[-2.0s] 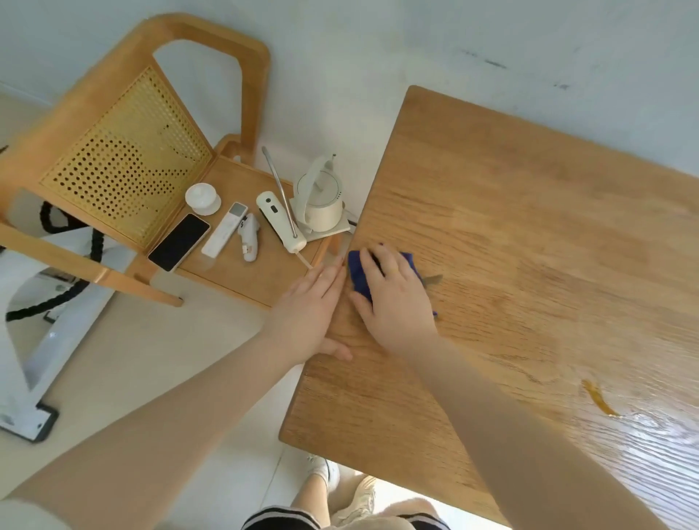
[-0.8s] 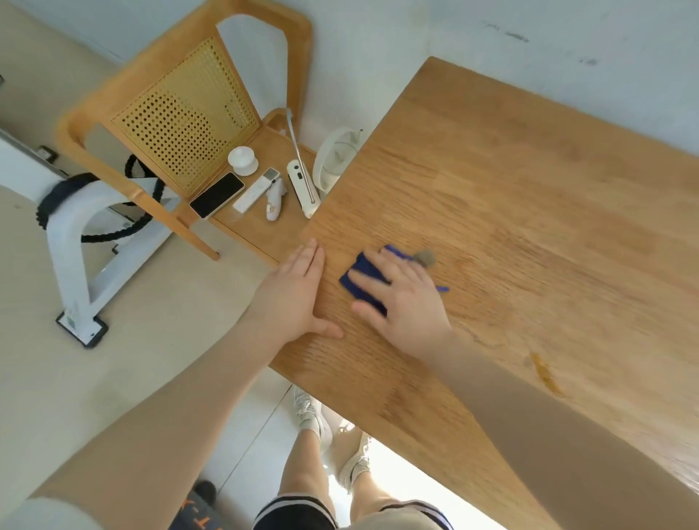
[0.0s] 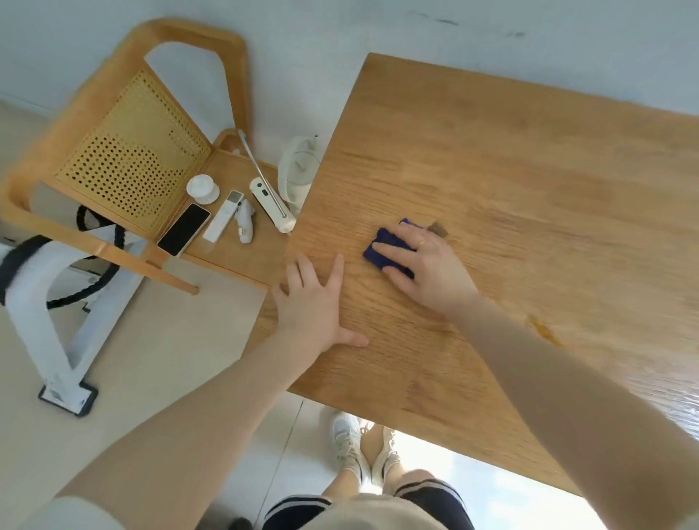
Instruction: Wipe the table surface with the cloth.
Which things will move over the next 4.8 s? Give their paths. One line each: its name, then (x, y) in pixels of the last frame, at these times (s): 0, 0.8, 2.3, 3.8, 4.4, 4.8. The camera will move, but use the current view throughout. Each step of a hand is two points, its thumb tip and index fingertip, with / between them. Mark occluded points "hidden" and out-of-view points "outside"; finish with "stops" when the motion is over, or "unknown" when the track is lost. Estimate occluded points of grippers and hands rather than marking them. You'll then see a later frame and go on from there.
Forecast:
dark blue cloth: (399, 249) (449, 209) (529, 270) (535, 320) (595, 323) (615, 321)
left hand: (373, 338)/(338, 248) (384, 322)/(336, 247) (475, 343)/(435, 248) (495, 328)/(466, 262) (588, 376)/(508, 283) (579, 377)/(506, 285)
right hand: (387, 265)/(380, 247) (433, 217)/(429, 200) (525, 287)/(507, 263) (529, 345)/(507, 317) (600, 348)/(569, 319) (615, 345)/(586, 315)

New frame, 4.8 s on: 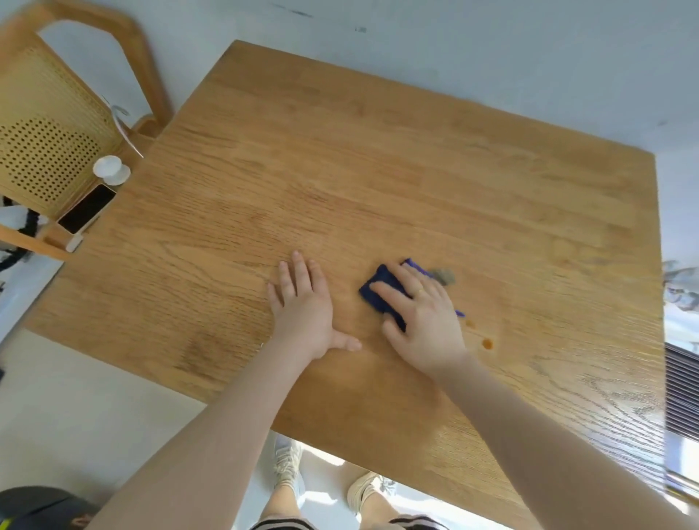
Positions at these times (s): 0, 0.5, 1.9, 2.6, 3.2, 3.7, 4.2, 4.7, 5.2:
dark blue cloth: (395, 292) (421, 237) (458, 331) (505, 285) (526, 275) (501, 337) (540, 356) (568, 373) (609, 369)
left hand: (361, 343)/(307, 256) (361, 343)/(313, 258) (428, 370)/(396, 277) (428, 371)/(395, 279) (428, 372)/(397, 278) (463, 367)/(437, 290) (492, 378)/(446, 287) (497, 376)/(485, 286) (552, 400)/(513, 303)
right hand: (388, 312)/(377, 286) (411, 252)/(404, 229) (455, 356)/(437, 332) (490, 294)/(488, 273) (516, 277)/(516, 257) (495, 362)/(481, 329) (536, 383)/(514, 353) (574, 408)/(542, 375) (608, 399)/(577, 362)

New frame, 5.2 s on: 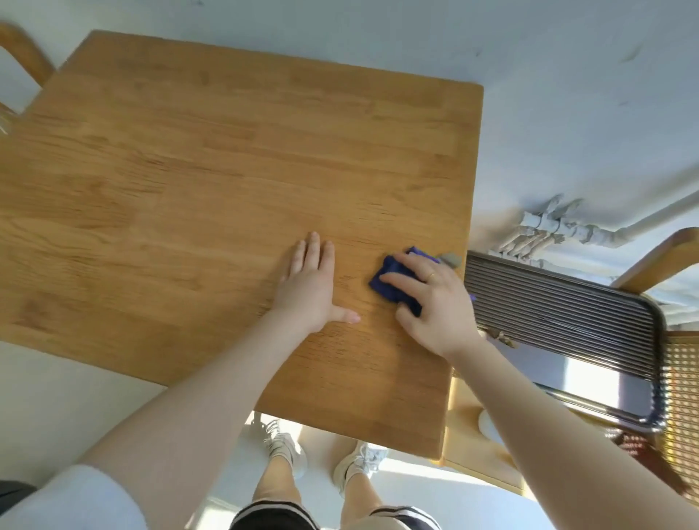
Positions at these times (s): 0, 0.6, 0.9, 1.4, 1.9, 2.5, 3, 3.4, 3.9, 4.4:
dark blue cloth: (405, 280) (419, 292) (428, 256) (395, 343) (374, 379) (343, 372) (312, 355) (290, 392) (303, 336) (298, 304)
left hand: (362, 315)/(327, 233) (361, 316)/(326, 233) (358, 315)/(325, 233) (358, 304)/(335, 240) (269, 381)/(254, 303) (272, 376)/(254, 303) (266, 379)/(252, 310) (254, 370)/(249, 312) (222, 356)/(242, 310) (215, 358)/(234, 310)
right hand: (399, 305)/(384, 279) (416, 322)/(399, 294) (426, 276)/(414, 253) (386, 365)/(379, 338) (359, 400)/(357, 370) (325, 389)/(330, 360) (296, 370)/(301, 341) (270, 417)/(267, 384) (284, 361)/(285, 331) (287, 325)/(281, 288)

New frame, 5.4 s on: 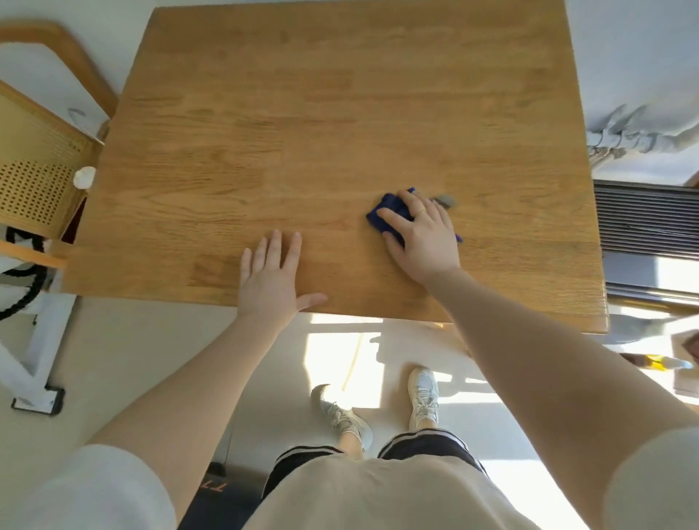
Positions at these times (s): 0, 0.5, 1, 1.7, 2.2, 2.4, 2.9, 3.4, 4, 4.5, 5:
dark blue cloth: (396, 216) (377, 216) (348, 237) (330, 204) (306, 209) (297, 241) (286, 215) (272, 207) (256, 209) (227, 200) (204, 216)
left hand: (330, 290)/(294, 226) (318, 293)/(301, 226) (311, 298)/(299, 226) (310, 301)/(288, 224) (307, 300)/(240, 226) (303, 302)/(239, 232) (239, 309)/(200, 233) (192, 304)/(169, 232) stops
right hand: (391, 230)/(386, 214) (365, 231)/(367, 212) (338, 250)/(338, 232) (320, 215)/(320, 199) (303, 220)/(297, 208) (296, 256)/(288, 244) (280, 230)/(275, 217) (264, 218)/(262, 202) (244, 220)/(247, 204) (217, 211)/(219, 195) (194, 228)/(197, 215)

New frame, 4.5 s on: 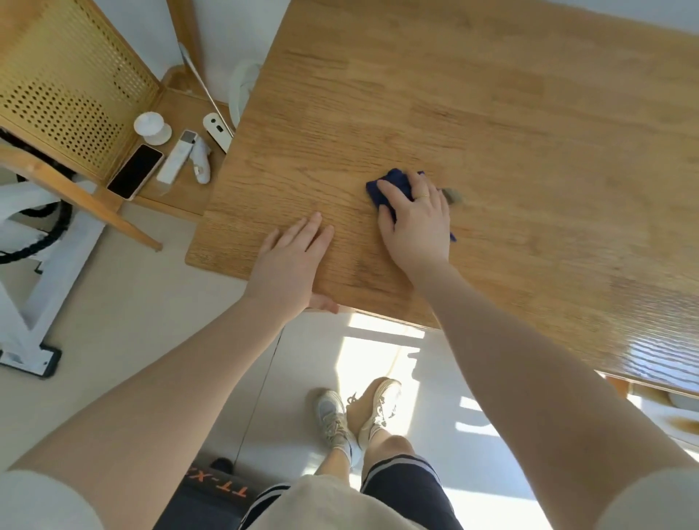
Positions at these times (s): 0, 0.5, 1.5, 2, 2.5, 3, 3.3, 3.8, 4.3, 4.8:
dark blue cloth: (398, 195) (370, 207) (347, 260) (303, 268) (289, 237) (267, 219) (253, 194) (225, 227) (204, 241) (216, 234)
left hand: (343, 305)/(331, 216) (344, 305)/(331, 216) (339, 294)/(323, 205) (254, 290)/(234, 195) (244, 279)/(215, 193) (227, 268)/(217, 191) (230, 269)/(215, 186) (227, 267)/(195, 184) (200, 280)/(207, 221) (175, 226)/(202, 201)
right hand: (386, 205)/(385, 186) (360, 219)/(356, 203) (340, 281)/(328, 266) (295, 292)/(286, 268) (275, 252)/(278, 233) (248, 232)/(259, 212) (242, 203)/(244, 191) (214, 242)/(206, 232) (194, 259)/(191, 253) (207, 251)/(201, 232)

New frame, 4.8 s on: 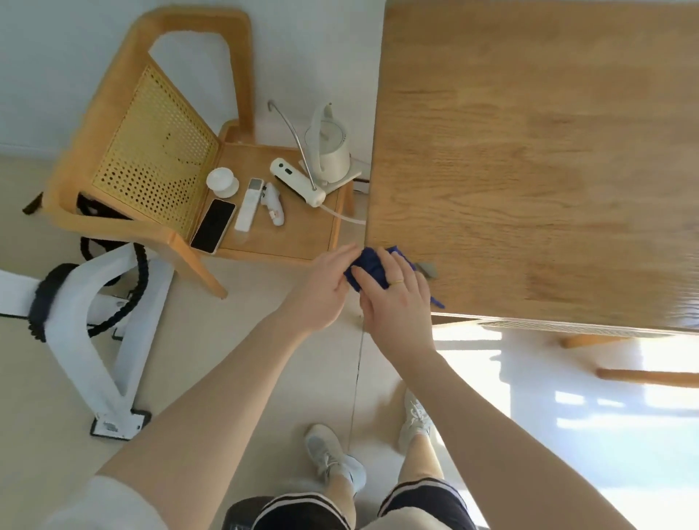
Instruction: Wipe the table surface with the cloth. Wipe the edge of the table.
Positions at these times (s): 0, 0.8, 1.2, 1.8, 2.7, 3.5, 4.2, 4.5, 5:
dark blue cloth: (377, 271) (435, 270) (546, 257) (439, 230) outside (378, 28) (375, 30) (372, 115) (366, 132)
left hand: (346, 270)/(360, 243) (387, 265)/(402, 235) (420, 264)/(413, 227) (335, 240)/(342, 204) outside (339, 2)/outside (358, 5)/outside (368, 12)/(399, 1) (377, 25)/(399, 4)
right hand: (371, 289)/(362, 272) (427, 291)/(417, 267) (527, 268)/(530, 248) (446, 218)/(444, 186) outside (378, 52)/(377, 49) (369, 40)/(372, 47) (359, 127)/(367, 125) (354, 144)/(360, 143)

